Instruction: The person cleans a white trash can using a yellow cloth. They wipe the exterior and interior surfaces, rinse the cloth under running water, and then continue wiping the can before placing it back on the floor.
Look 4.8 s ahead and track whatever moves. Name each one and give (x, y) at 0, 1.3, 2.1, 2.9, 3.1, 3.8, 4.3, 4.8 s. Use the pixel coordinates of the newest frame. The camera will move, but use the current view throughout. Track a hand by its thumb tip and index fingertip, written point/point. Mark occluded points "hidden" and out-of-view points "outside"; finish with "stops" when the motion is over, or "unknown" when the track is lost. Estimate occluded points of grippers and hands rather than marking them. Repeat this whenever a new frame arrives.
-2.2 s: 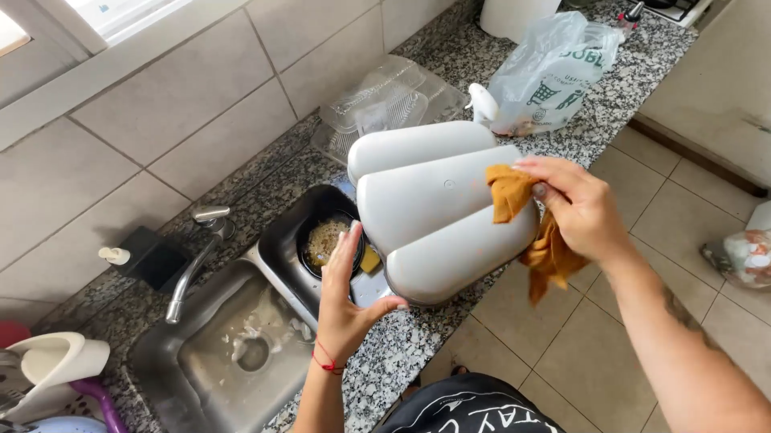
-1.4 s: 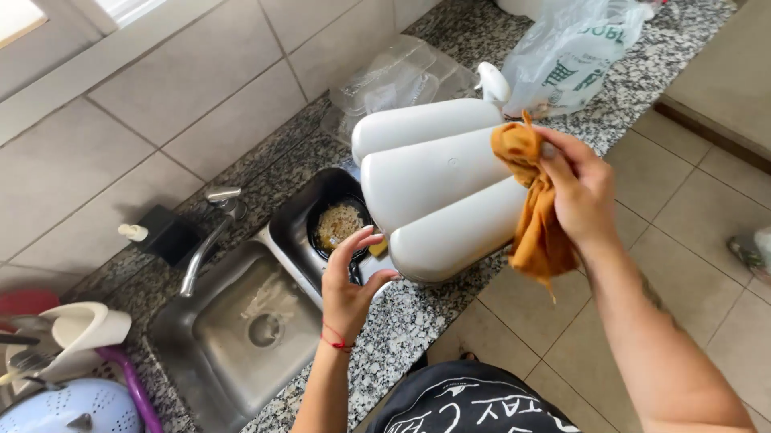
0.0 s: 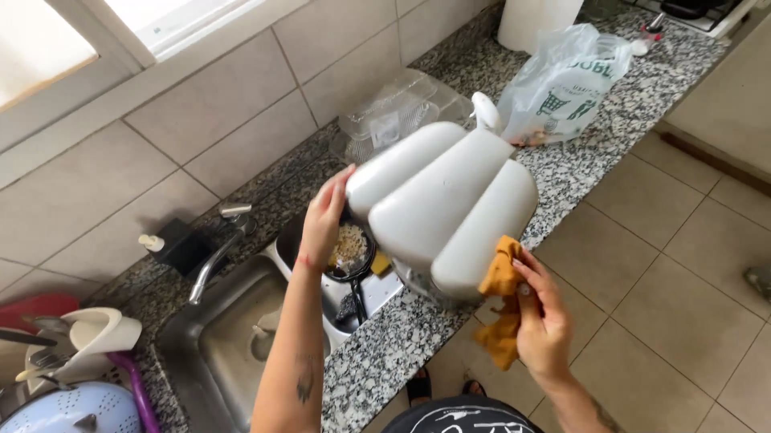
white trash can with scalloped lid: (440, 214) (507, 208) (497, 222) (495, 215) (486, 222) (507, 215) (522, 223) (523, 220)
yellow-orange cloth: (502, 298) (577, 201) (534, 232) (483, 256) (565, 190) (555, 187) (586, 187) (577, 189)
left hand: (341, 186)/(352, 170) (463, 272)/(443, 216) (462, 301)/(440, 236) (461, 289)/(435, 241) (453, 292)/(428, 241) (468, 301)/(440, 249) (463, 311)/(434, 258) (477, 314)/(446, 262)
right hand: (531, 285)/(522, 263) (504, 239)/(518, 210) (547, 234)/(514, 205) (484, 252)/(483, 250) (590, 177)/(572, 161) (559, 188)/(554, 169) (622, 161)/(614, 140) (614, 162)/(602, 134)

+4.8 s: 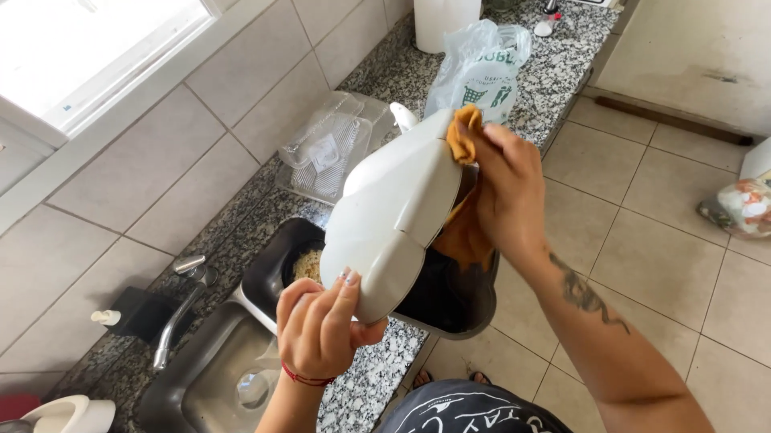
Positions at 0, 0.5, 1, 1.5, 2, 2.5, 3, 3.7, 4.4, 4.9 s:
white trash can with scalloped lid: (410, 229) (407, 238) (379, 233) (397, 209) (406, 228) (421, 235) (424, 240) (440, 243) (419, 246) (439, 247)
yellow-orange cloth: (465, 186) (467, 189) (433, 250) (445, 260) (484, 181) (360, 201) (364, 201) (309, 220) (355, 271) (424, 237)
left hand: (381, 327)/(349, 283) (385, 327)/(352, 284) (420, 325)/(361, 265) (372, 270)/(377, 237) (354, 277)/(295, 240) (313, 278)/(255, 234) (308, 273)/(256, 226) (309, 310)/(250, 219) (300, 302)/(253, 216) (343, 281)/(323, 228)
right hand: (489, 156)/(470, 133) (482, 144)/(462, 120) (438, 216)/(418, 200) (423, 277)/(427, 269) (483, 161)/(498, 140) (369, 191)/(362, 164) (357, 196)/(366, 167) (306, 269)/(307, 244) (365, 262)/(363, 262) (435, 219)/(427, 193)

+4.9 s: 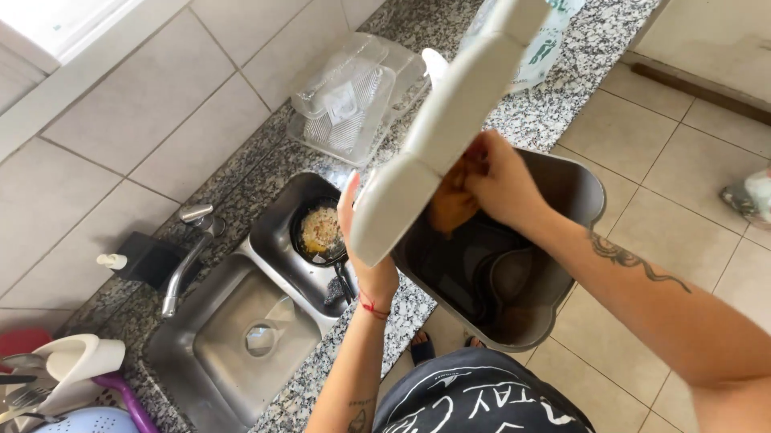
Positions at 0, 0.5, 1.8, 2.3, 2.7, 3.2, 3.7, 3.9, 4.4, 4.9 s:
white trash can with scalloped lid: (482, 210) (466, 201) (444, 202) (431, 195) (415, 188) (409, 185) (430, 187) (437, 188) (430, 184) (432, 180)
yellow-orange cloth: (454, 198) (417, 247) (396, 234) (433, 298) (429, 299) (448, 257) (450, 212) (453, 204) (415, 235) (432, 237)
left hand: (373, 241)/(348, 181) (353, 189)/(361, 190) (342, 179)/(352, 179) (328, 174)/(337, 173) (314, 173)/(338, 172) (314, 156)/(329, 152) (330, 166)/(315, 163) (325, 176)/(314, 174) (331, 174)/(331, 171) (330, 174)/(329, 168)
right hand: (468, 180)/(461, 150) (404, 256)/(404, 241) (408, 269)/(399, 262) (464, 306)/(459, 309) (447, 301)/(452, 317) (477, 250)/(466, 242) (461, 193)/(454, 192) (449, 193)/(440, 190) (415, 241)/(410, 237) (424, 233)/(412, 216)

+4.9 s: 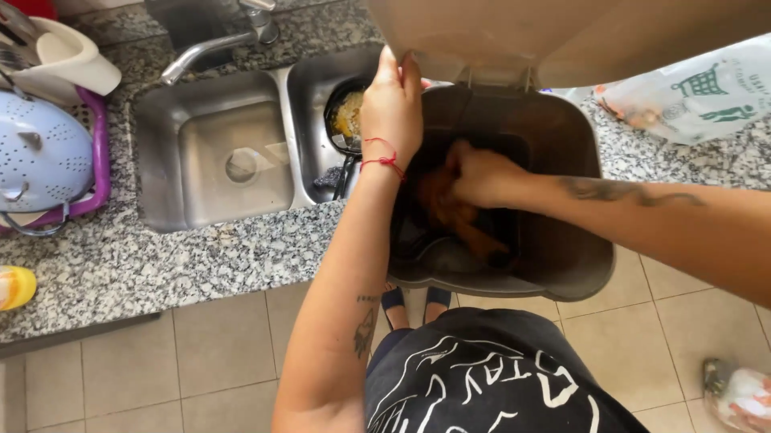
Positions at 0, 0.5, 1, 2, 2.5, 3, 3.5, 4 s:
yellow-orange cloth: (452, 207) (400, 221) (402, 212) hidden hidden hidden hidden hidden
left hand: (410, 61)/(414, 54) (411, 60)/(416, 51) (412, 61)/(415, 52) (410, 64)/(409, 49) (410, 68)/(408, 40) (414, 67)/(417, 46) (414, 67)/(417, 55) (414, 65)/(410, 56)
right hand: (448, 197)/(452, 172) (423, 234)/(400, 224) (412, 220)/(404, 211) (429, 223)/(423, 228) (437, 204)/(436, 206) (461, 199)/(465, 199) (474, 209)/(457, 199) (462, 193)/(462, 188)

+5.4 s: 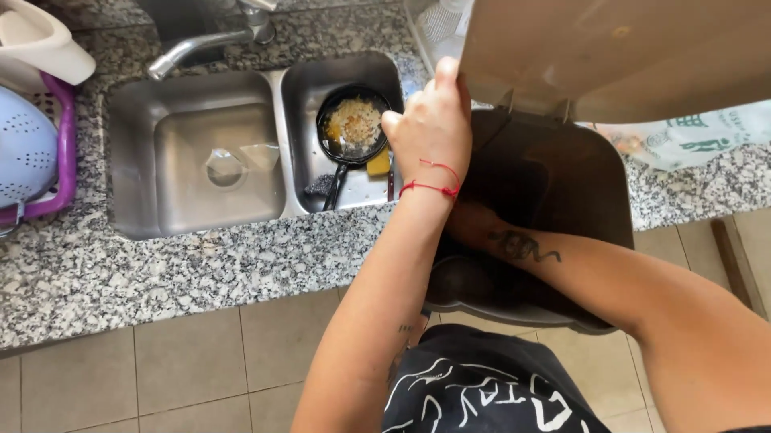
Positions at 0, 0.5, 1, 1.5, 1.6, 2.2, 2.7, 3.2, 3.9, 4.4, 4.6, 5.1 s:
white trash can with scalloped lid: (542, 174) (542, 179) (549, 180) (538, 183) (538, 182) (554, 180) (562, 175) (572, 179) (575, 189) (613, 241) (578, 202) (589, 189)
yellow-orange cloth: hidden hidden (492, 251) (520, 293) (520, 294) (570, 177) (585, 291) (598, 148) (635, 337) hidden hidden hidden
left hand: (456, 89)/(448, 79) (449, 87)/(444, 74) (458, 80)/(445, 67) (450, 77)/(432, 67) (454, 77)/(436, 70) (457, 95)/(457, 71) (464, 96)/(466, 74) (483, 98)/(485, 73) (516, 88)/(494, 70) (534, 106)/(544, 95) (524, 106)/(535, 95) (502, 138)/(517, 112)
right hand: (468, 211)/(466, 207) (471, 215)/(471, 211) (461, 258)/(468, 253) (528, 294)/(519, 288) (552, 295)/(545, 301) (569, 209)/(569, 198) (598, 294)/(574, 294) (593, 188)/(593, 193) (642, 330)/(611, 333) (568, 285)/(537, 269) (513, 245)/(501, 230) (452, 237)/(447, 214)

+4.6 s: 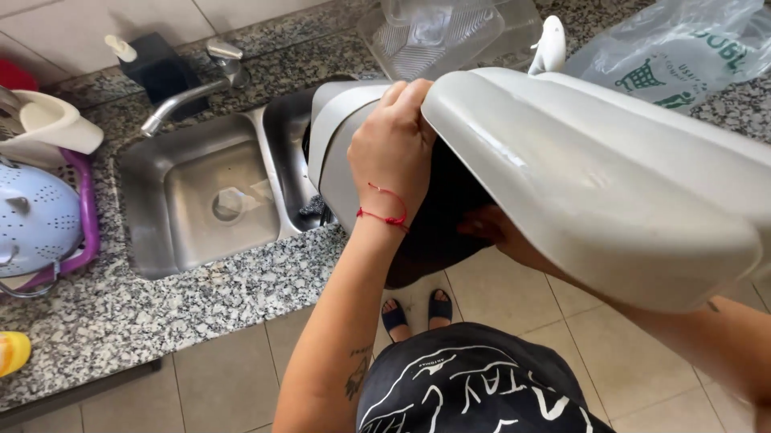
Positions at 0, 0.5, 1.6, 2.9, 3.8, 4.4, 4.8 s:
white trash can with scalloped lid: (506, 180) (515, 167) (510, 201) (546, 182) (496, 214) (493, 199) (459, 212)
yellow-orange cloth: hidden hidden (672, 249) (545, 252) (394, 288) (347, 163) (524, 126)
left hand: (422, 106)/(433, 95) (415, 136)/(425, 111) (408, 207)/(404, 145) (528, 198)/(495, 150) (386, 258)/(371, 187) (383, 195)/(392, 193) (363, 227)/(372, 221)
right hand: (470, 230)/(460, 218) (427, 232)/(421, 212) (700, 257)/(711, 230) (563, 252)/(549, 242) (334, 279)/(325, 252) (362, 196)/(342, 176) (549, 89)/(537, 74)

